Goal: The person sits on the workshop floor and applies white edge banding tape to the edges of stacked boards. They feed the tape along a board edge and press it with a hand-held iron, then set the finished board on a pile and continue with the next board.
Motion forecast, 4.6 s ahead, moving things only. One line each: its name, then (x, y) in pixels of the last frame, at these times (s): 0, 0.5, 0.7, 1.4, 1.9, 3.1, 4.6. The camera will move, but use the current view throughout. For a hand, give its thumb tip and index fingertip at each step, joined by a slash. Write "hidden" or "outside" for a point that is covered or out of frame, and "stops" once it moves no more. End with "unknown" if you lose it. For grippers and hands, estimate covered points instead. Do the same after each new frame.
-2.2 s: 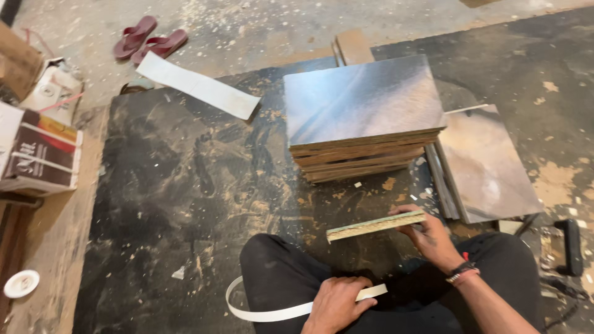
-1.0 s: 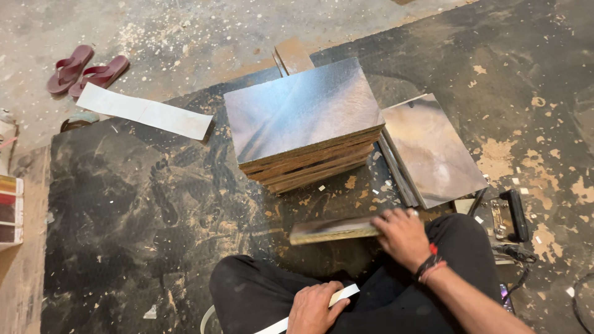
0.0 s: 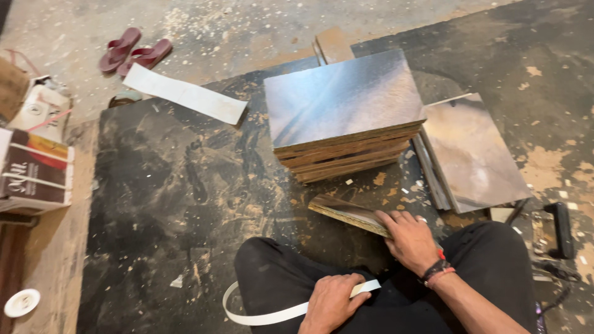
laminated wooden board: (353, 214) (375, 203) (385, 210) (381, 210) (373, 217) (363, 212) (381, 207)
white edge banding tape: (277, 316) (275, 316) (280, 316) (278, 289) (306, 217) (342, 207) (388, 194)
left hand: (370, 295)/(361, 284) (367, 295)/(357, 286) (369, 297)/(360, 286) (351, 247)/(344, 234) (382, 213)/(379, 198) (331, 216)/(327, 204) (371, 205)/(371, 197)
right hand: (386, 241)/(376, 210) (388, 219)/(389, 208) (414, 224)/(418, 206) (409, 225)/(407, 210) (390, 213)/(391, 199) (400, 200)/(396, 186) (544, 190)/(544, 210)

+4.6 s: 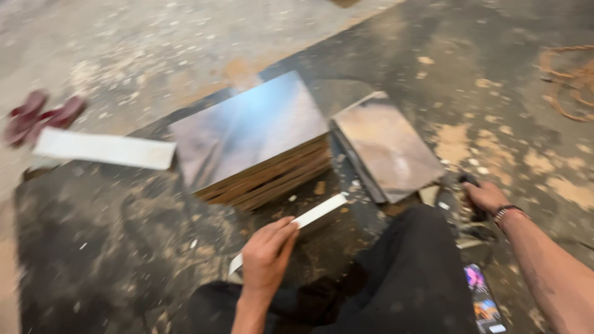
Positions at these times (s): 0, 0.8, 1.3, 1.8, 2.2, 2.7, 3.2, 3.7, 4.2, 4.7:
laminated wooden board: (304, 232) (307, 235) (307, 237) (283, 247) (278, 251) (291, 240) (263, 258) stops
white edge banding tape: (308, 217) (306, 223) (232, 265) (266, 241) (262, 245) (267, 242) (244, 253) (244, 249) (251, 245) (261, 242)
black-handled electric iron: (470, 202) (467, 178) (345, 202) (304, 221) (287, 230) (339, 202) (269, 242) (259, 246) stops
left hand: (295, 233)/(293, 224) (296, 237)/(293, 231) (294, 238)/(292, 232) (259, 254)/(255, 248) (256, 255)/(252, 252) (258, 255)/(253, 252) (240, 260)/(237, 253) (237, 250)/(240, 244) (245, 245)/(248, 242) (260, 242)/(264, 244)
right hand: (451, 172)/(457, 189) (462, 143)/(473, 145) (328, 165)/(343, 157) (286, 185)/(303, 175) (272, 197)/(286, 183) (322, 167)/(340, 157) (252, 211)/(270, 197) (242, 212)/(260, 199) stops

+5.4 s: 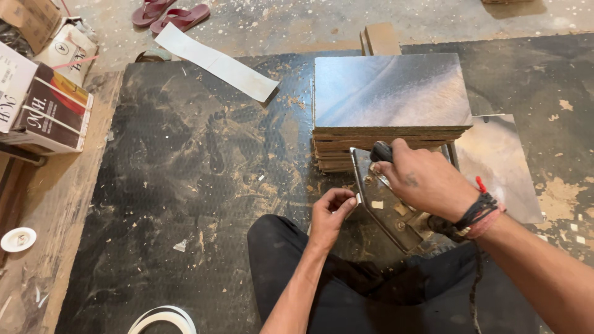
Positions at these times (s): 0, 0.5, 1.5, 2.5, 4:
laminated wooden board: (357, 212) (363, 212) (406, 204) (416, 195) (402, 203)
white edge banding tape: (357, 199) (359, 200) (392, 196) (400, 187) (389, 193)
black-handled electric iron: (394, 197) (407, 198) outside (574, 252) (574, 252)
left hand: (356, 201)/(354, 196) (350, 202)/(348, 189) (363, 204)/(363, 194) (378, 195)/(378, 187) (378, 197)/(375, 190)
right hand: (381, 165)/(402, 161) (392, 166)/(412, 160) (589, 220)/outside (444, 190)/(439, 165) (415, 164)/(416, 167)

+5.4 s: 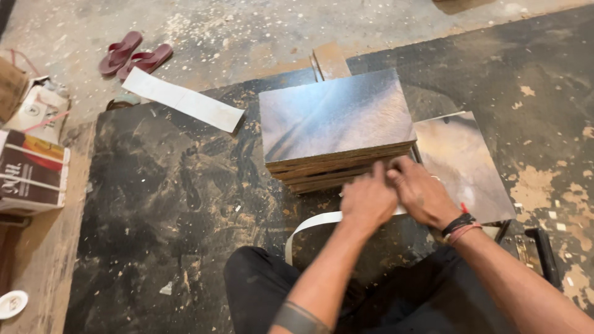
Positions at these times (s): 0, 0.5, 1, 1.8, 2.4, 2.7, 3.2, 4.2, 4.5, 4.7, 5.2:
laminated wooden board: (376, 232) (356, 222) (375, 216) (356, 219) (371, 215) (373, 215) (372, 216) (366, 219) (351, 214) (359, 210) (353, 211)
white edge banding tape: (325, 218) (346, 215) (374, 208) (343, 213) (360, 208) (362, 207) (360, 209) (359, 211) (350, 205) (355, 203) (350, 201)
left hand: (390, 178)/(375, 168) (335, 178)/(329, 173) (372, 179)/(354, 177) (339, 168)/(332, 156) (340, 176)/(337, 182) (341, 176)/(338, 181) (342, 178)/(341, 184) (344, 177)/(341, 183) (334, 168)/(329, 160) (335, 170)/(332, 165) (333, 164)/(335, 169)
right hand: (392, 171)/(394, 169) (345, 190)/(344, 181) (386, 169)/(379, 171) (342, 186)/(344, 173) (414, 155)/(397, 167) (436, 185)/(421, 195) (418, 202)/(435, 202) (379, 171)/(377, 172) (345, 176)/(345, 174) (368, 172)/(374, 172) (355, 193)/(362, 176)

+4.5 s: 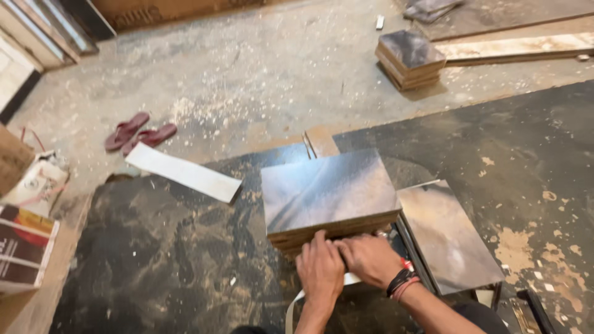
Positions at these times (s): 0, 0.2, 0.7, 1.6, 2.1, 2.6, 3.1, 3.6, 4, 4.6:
laminated wooden board: (351, 288) (358, 282) (352, 284) (332, 306) (325, 306) (324, 305) (344, 305) (339, 306) (330, 305) (330, 307)
white edge banding tape: (349, 278) (354, 275) (348, 274) (293, 304) (287, 302) (291, 296) (292, 314) (296, 309) (290, 310) (288, 310)
black-handled electric iron: (529, 314) (529, 314) (529, 314) (529, 314) (529, 314) (529, 314) (529, 314) (535, 329) outside (422, 278)
left hand: (331, 242)/(325, 233) (332, 243)/(328, 238) (330, 237)/(332, 242) (256, 321)/(252, 313) (244, 307)/(238, 295) (367, 299)/(365, 285) (354, 295)/(349, 285) (354, 297)/(350, 289) stops
right hand: (342, 249)/(341, 246) (362, 244)/(368, 244) (353, 266)/(358, 249) (403, 286)/(401, 270) (389, 293)/(387, 278) (388, 293)/(387, 279) (407, 272)/(411, 251) (510, 284)/(520, 304) (548, 291)/(550, 304) (413, 250)/(422, 247)

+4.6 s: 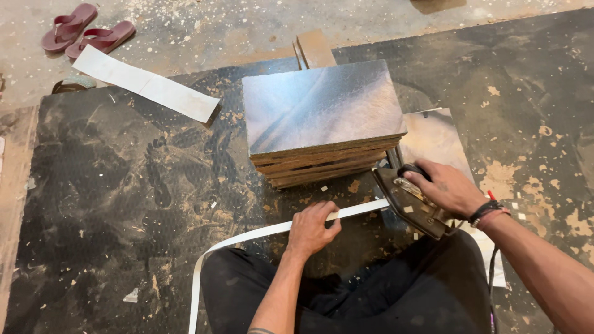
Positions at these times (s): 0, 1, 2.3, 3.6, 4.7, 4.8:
white edge banding tape: (271, 229) (268, 231) (258, 232) (240, 242) (231, 244) (230, 243)
black-handled electric iron: (415, 199) (395, 205) (364, 216) (356, 219) (409, 207) (393, 209)
left hand: (338, 219)/(334, 212) (339, 219)/(332, 212) (323, 224)/(320, 213) (295, 230)/(292, 219) (281, 232)/(279, 224) (281, 233)/(279, 224)
right hand: (407, 173)/(414, 171) (389, 176)/(398, 173) (351, 184)/(365, 184) (343, 189)/(357, 190) (403, 174)/(420, 175) (388, 178)/(403, 176)

